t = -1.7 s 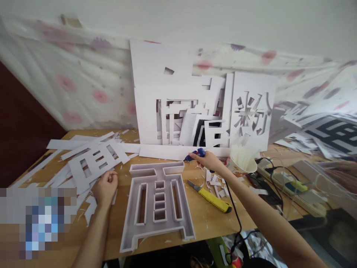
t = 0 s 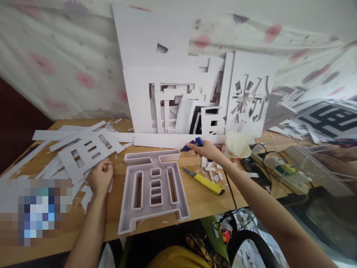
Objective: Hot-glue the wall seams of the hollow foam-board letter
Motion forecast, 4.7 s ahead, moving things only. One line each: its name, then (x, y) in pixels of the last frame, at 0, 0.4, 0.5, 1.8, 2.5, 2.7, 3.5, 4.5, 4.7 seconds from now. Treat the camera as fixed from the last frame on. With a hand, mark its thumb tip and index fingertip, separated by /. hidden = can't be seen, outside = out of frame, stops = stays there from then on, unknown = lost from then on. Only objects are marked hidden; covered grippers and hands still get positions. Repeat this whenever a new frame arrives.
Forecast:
blue hot glue gun: (195, 144) (194, 146) (194, 147) (141, 142) (133, 144) stops
left hand: (108, 165)/(110, 164) (108, 165)/(111, 164) (109, 165)/(111, 164) (110, 155)/(112, 160) (107, 157)/(110, 166) (108, 157)/(111, 165) (109, 157)/(112, 165) (33, 232)/(23, 227) (38, 230)/(31, 224)
right hand: (186, 144)/(196, 154) (186, 146)/(196, 157) (186, 148)/(197, 158) (128, 144)/(143, 154) (122, 144)/(138, 157) (124, 145)/(139, 157) (125, 147)/(139, 156) (119, 145)/(136, 157) (121, 145)/(137, 157)

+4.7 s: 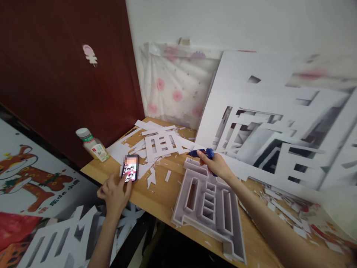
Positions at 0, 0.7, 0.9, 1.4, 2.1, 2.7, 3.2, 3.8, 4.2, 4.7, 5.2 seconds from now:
left hand: (128, 180)/(125, 174) (131, 179)/(132, 174) (130, 180)/(131, 173) (130, 180)/(132, 174) (167, 152)/(170, 151) (170, 157)/(171, 156) stops

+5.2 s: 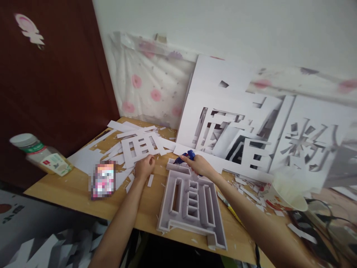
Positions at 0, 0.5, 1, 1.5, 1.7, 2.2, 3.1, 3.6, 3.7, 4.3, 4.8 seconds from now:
left hand: (152, 159)/(153, 158) (151, 160)/(153, 158) (186, 144)/(189, 138) (200, 147)/(200, 148) (199, 146)/(198, 148) (152, 143)/(158, 143) (155, 157)/(155, 165) stops

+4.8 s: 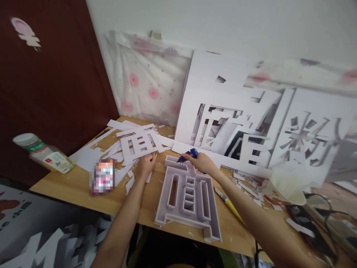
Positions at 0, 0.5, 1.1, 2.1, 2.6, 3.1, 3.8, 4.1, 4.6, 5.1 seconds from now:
blue hot glue gun: (190, 155) (187, 154) (193, 155) (192, 156) (196, 156) (199, 158) stops
right hand: (182, 154)/(190, 165) (181, 153)/(190, 165) (185, 154)/(193, 166) (184, 154)/(192, 167) (189, 155)/(197, 168) (193, 156)/(201, 168) (194, 156)/(203, 170) stops

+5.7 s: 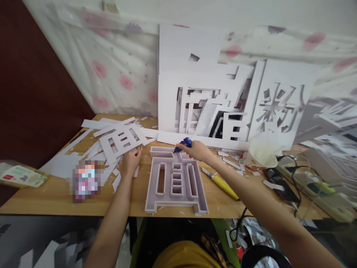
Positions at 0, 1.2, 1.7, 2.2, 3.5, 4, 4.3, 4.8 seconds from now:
blue hot glue gun: (184, 144) (186, 148) (194, 145) (192, 145) (194, 150) (195, 146) stops
right hand: (177, 144)/(188, 156) (178, 149)/(189, 160) (186, 145)/(194, 156) (184, 145)/(195, 155) (186, 151)/(193, 158) (187, 146)/(197, 157) (186, 144)/(195, 156) (189, 144)/(196, 156)

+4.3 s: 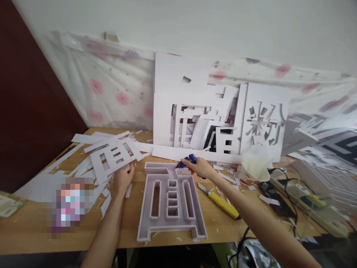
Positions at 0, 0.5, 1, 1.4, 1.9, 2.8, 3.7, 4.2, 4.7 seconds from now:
blue hot glue gun: (189, 161) (190, 160) (190, 161) (192, 161) (197, 161) (210, 161) (208, 162) (201, 163) (206, 163)
right hand: (181, 160)/(190, 172) (184, 159)/(192, 172) (184, 160)/(190, 172) (185, 160)/(194, 172) (190, 160)/(200, 172) (202, 159)/(211, 172) (202, 159)/(207, 173) (195, 160)/(203, 173) (199, 160)/(207, 172)

